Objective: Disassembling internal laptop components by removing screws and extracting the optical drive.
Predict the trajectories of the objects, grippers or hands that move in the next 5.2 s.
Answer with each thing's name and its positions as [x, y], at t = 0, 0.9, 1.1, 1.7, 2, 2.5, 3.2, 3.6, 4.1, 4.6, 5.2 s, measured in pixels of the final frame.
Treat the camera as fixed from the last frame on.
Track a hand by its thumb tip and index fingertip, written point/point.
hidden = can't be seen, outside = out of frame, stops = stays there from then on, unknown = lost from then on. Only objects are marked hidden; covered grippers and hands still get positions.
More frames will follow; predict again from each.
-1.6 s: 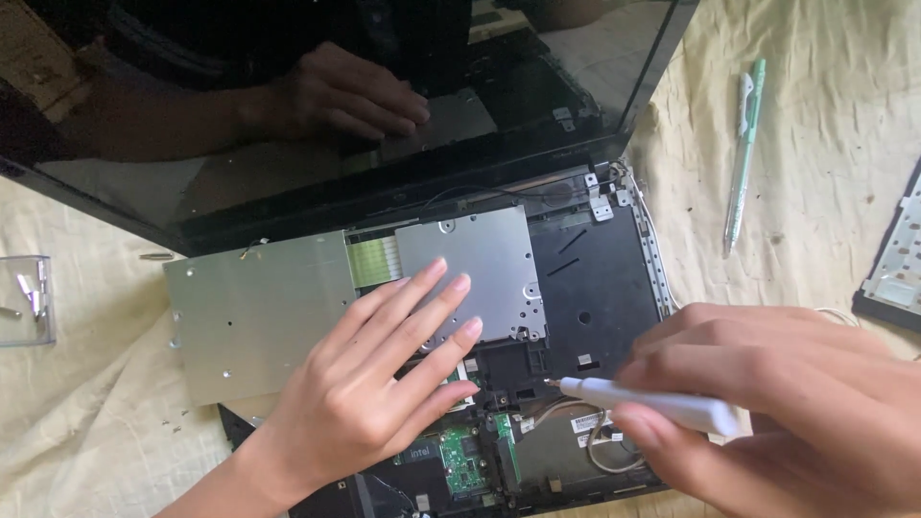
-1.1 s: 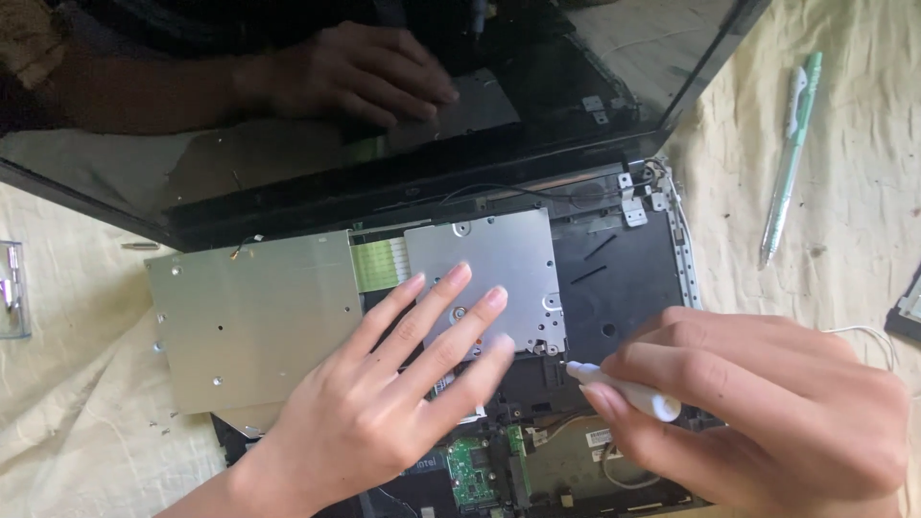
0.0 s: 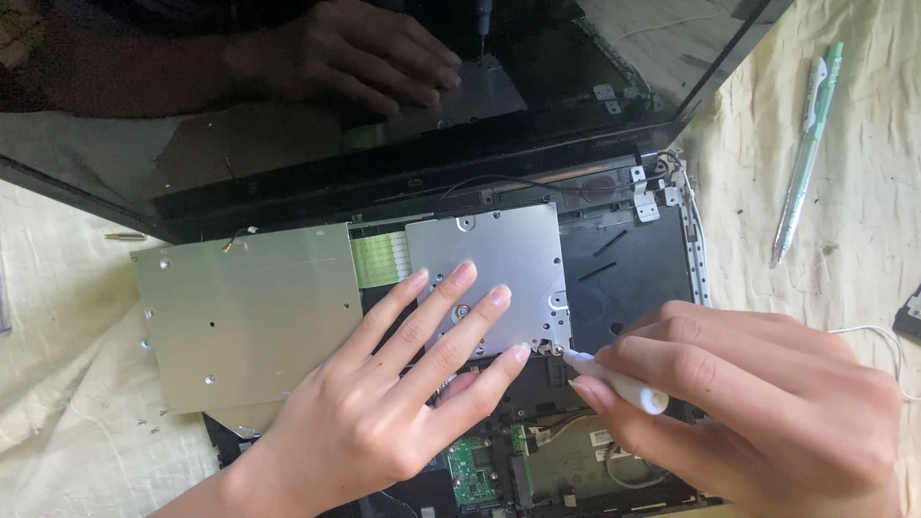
white precision screwdriver: [614, 380] [597, 367] [594, 371] [590, 377] [579, 382] [588, 400] [574, 390] [575, 354] [602, 345] [572, 366] [521, 404]
left hand: [497, 378]/[517, 348] [492, 371]/[519, 347] [495, 379]/[521, 348] [439, 369]/[507, 326] [439, 372]/[503, 331] [408, 329]/[459, 341] [437, 349]/[454, 316] [416, 321]/[456, 306] [431, 323]/[457, 309] [436, 322]/[458, 306] [441, 360]/[445, 315]
right hand: [578, 381]/[611, 376] [576, 392]/[618, 357] [597, 404]/[589, 324] [565, 362]/[578, 343] [570, 410]/[568, 350] [593, 433]/[592, 395] [566, 411]/[554, 369] [550, 357]/[627, 382] [567, 377]/[598, 327] [578, 359]/[520, 300] [472, 439]/[465, 368]

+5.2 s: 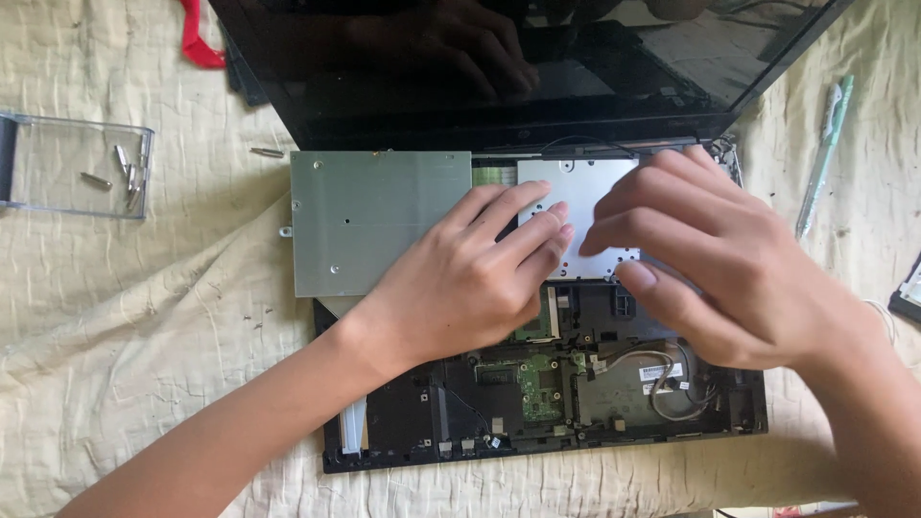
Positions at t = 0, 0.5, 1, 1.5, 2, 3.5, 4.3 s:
white precision screwdriver: [655, 263] [680, 290] [669, 289] [661, 288] [645, 291] hidden hidden
left hand: [554, 267]/[559, 233] [575, 250]/[580, 268] [656, 301]/[647, 279] [647, 300]/[651, 288] [636, 309]/[654, 290] [635, 319]/[677, 275] [631, 282]/[644, 288]
right hand: [628, 274]/[592, 257] [680, 353]/[582, 185] [626, 339]/[583, 213] [638, 287]/[731, 321] [631, 298]/[714, 341] [658, 301]/[692, 323] [624, 291]/[691, 295]

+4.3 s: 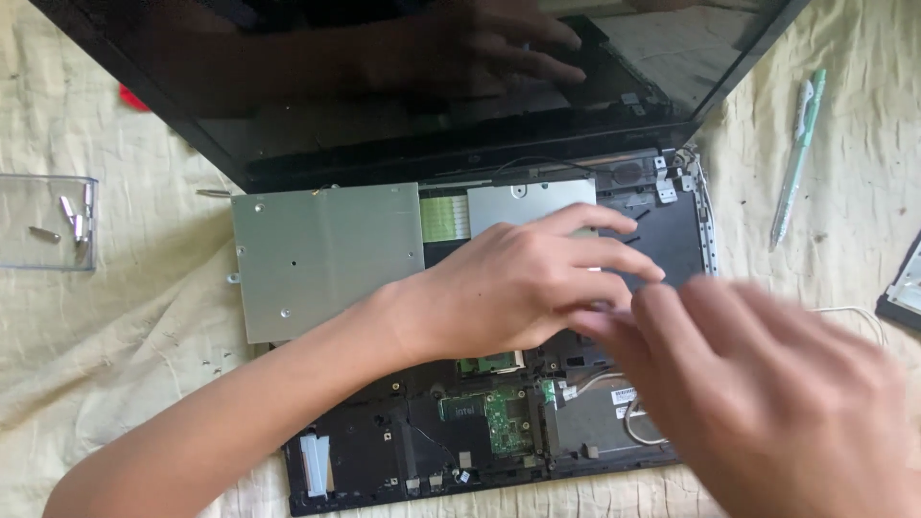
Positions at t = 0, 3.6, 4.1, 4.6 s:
white precision screwdriver: hidden [639, 233] [578, 246] [577, 232]
right hand: [583, 315]/[655, 315] [677, 242]/[679, 212] [599, 249]/[606, 220] [598, 242]/[605, 206]

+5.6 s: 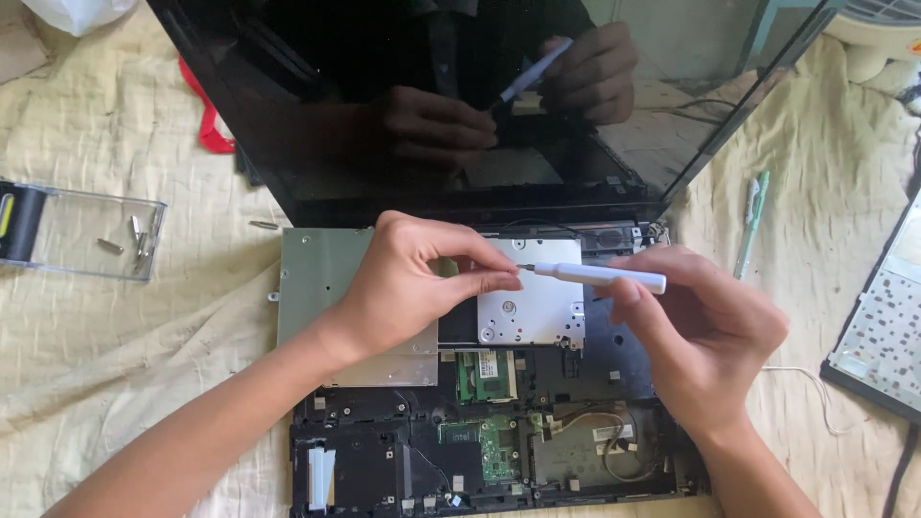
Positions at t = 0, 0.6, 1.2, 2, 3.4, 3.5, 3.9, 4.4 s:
white precision screwdriver: [597, 276] [588, 273] [572, 267] [560, 272] [674, 241] [621, 234] [559, 220] [558, 223]
tiny metal screw: [518, 266] [513, 272] [508, 269] [502, 264] [590, 270] [558, 254] [524, 243] [525, 241]
left hand: [520, 286]/[518, 277] [514, 291]/[512, 272] [505, 286]/[500, 272] [501, 283]/[498, 257] [505, 266]/[512, 256] [505, 279]/[518, 279] [517, 290]/[518, 290] [517, 285]/[520, 286]
right hand: [614, 280]/[619, 266] [610, 274]/[608, 267] [604, 272]/[582, 292] [576, 291]/[567, 264] [671, 244]/[675, 223] [607, 235]/[616, 220] [556, 215]/[557, 218] [555, 218]/[560, 225]

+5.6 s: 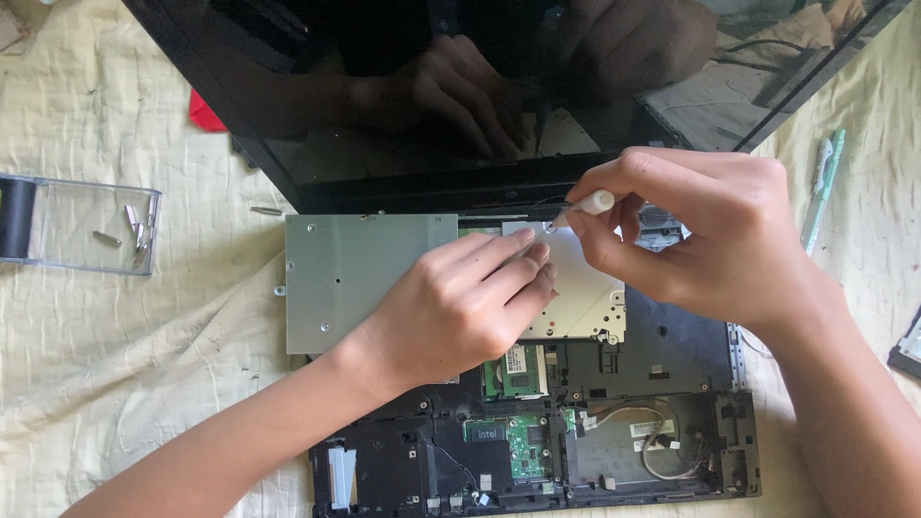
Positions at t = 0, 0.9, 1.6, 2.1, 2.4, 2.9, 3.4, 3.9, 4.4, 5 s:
white precision screwdriver: [584, 207] [631, 201] [588, 206] [577, 206] [576, 205] [577, 206] [577, 211] [581, 224] [593, 213] [587, 201]
left hand: [537, 271]/[541, 279] [538, 271]/[538, 282] [541, 268]/[541, 281] [537, 270]/[544, 274] [536, 270]/[544, 276] [536, 269]/[543, 273] [537, 270]/[544, 274] [540, 269]/[543, 278] [548, 274]/[541, 281] [585, 254]/[565, 228]
right hand: [577, 208]/[582, 209] [538, 229]/[612, 211] [564, 216]/[582, 199] [555, 217]/[575, 200] [554, 219]/[575, 201] [555, 219]/[576, 201] [565, 219]/[576, 206] [583, 224]/[582, 224] [545, 200]/[632, 228] [528, 192]/[634, 237]

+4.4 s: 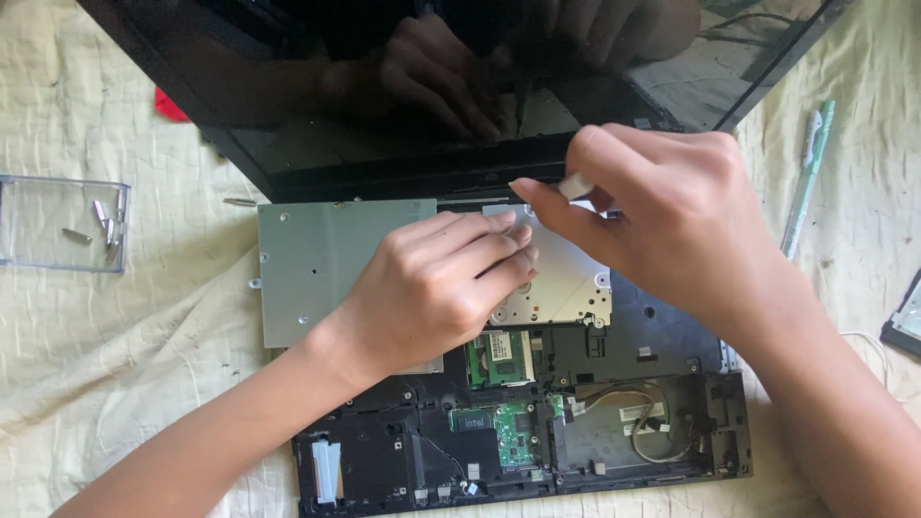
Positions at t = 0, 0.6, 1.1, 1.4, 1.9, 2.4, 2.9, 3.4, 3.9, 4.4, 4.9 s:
left hand: [527, 255]/[520, 262] [562, 232]/[540, 204] [552, 209]/[564, 183] [554, 211]/[566, 176] [539, 202]/[555, 212] [561, 214]/[534, 204] [557, 217]/[573, 186] [538, 204]/[534, 214] [552, 219]/[553, 199] [543, 209]/[557, 208] [539, 206]/[538, 225]
right hand: [522, 177]/[611, 202] [505, 170]/[615, 214] [549, 183]/[545, 112] [571, 152]/[584, 167] [526, 228]/[540, 196] [514, 152]/[590, 203] [578, 162]/[603, 203] [613, 197]/[544, 175] [533, 156]/[604, 229] [608, 183]/[590, 224] [580, 188]/[580, 232]

